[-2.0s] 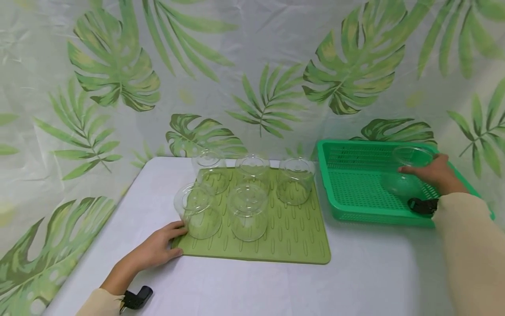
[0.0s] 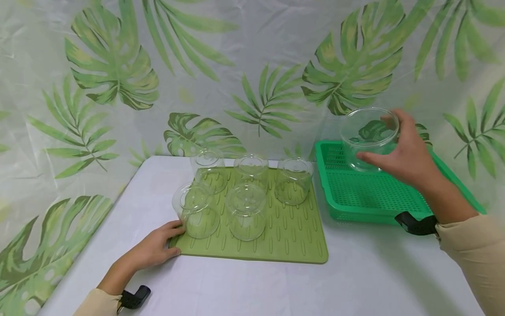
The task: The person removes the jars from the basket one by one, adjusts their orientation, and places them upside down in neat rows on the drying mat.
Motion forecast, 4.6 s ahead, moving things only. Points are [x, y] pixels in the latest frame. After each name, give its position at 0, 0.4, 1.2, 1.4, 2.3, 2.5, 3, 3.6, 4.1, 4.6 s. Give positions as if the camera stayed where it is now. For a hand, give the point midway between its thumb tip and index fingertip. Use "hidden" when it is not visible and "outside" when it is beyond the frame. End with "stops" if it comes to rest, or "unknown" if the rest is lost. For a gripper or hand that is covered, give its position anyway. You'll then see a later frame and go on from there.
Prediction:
clear plastic jar: [369, 140] [333, 163] [304, 188] [305, 187] [280, 197] [275, 206] [269, 215] [285, 215] [291, 212] [289, 212]
left hand: [188, 238] [188, 239] [186, 236] [167, 227] [272, 199] [279, 202] [280, 210] [265, 213] [266, 206] [264, 208]
right hand: [376, 133] [339, 163] [310, 189] [311, 188] [285, 200] [279, 211] [278, 219] [308, 214] [314, 206] [317, 203]

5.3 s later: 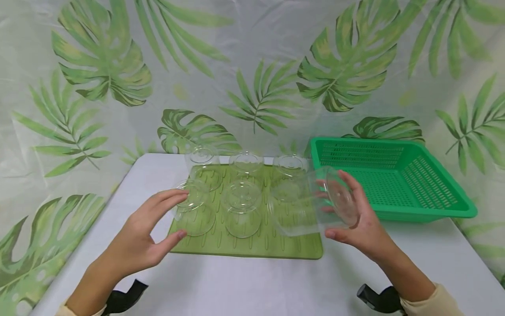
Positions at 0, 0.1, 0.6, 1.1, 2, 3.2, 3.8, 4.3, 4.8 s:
clear plastic jar: [312, 202] [315, 201] [322, 200] [316, 199] [301, 206] [294, 214] stops
left hand: [193, 211] [180, 210] [171, 224] [181, 231] stops
right hand: [333, 199] [335, 199] [337, 199] [327, 197] [310, 200] [302, 207] [303, 207] [307, 208] [328, 218]

